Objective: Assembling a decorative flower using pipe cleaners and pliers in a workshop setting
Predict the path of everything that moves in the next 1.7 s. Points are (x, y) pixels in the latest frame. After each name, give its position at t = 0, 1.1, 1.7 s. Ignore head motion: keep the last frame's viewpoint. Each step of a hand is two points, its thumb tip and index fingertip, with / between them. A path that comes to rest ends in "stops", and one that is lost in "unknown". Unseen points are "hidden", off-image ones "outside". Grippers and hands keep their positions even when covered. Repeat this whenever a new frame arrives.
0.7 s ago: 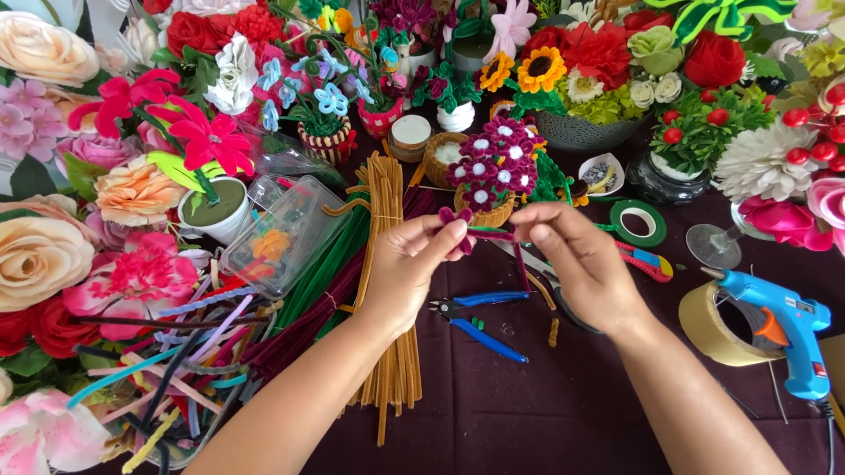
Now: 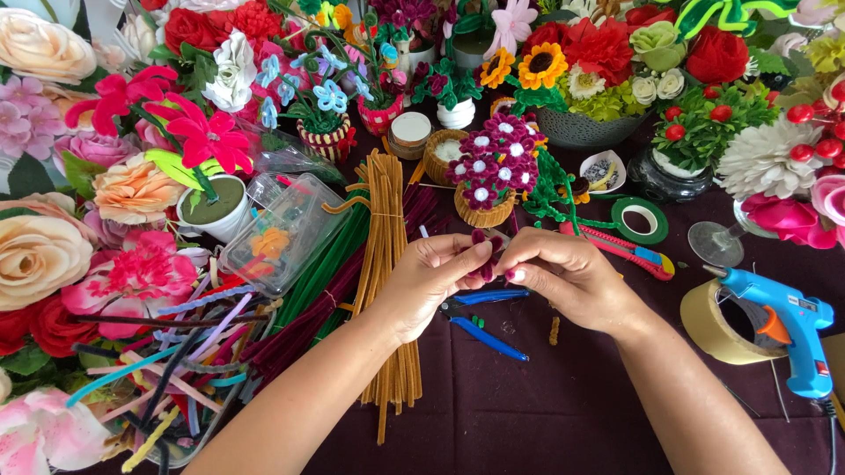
right hand: (505, 269)/(494, 272) (503, 265)/(502, 264) (506, 251)/(507, 244)

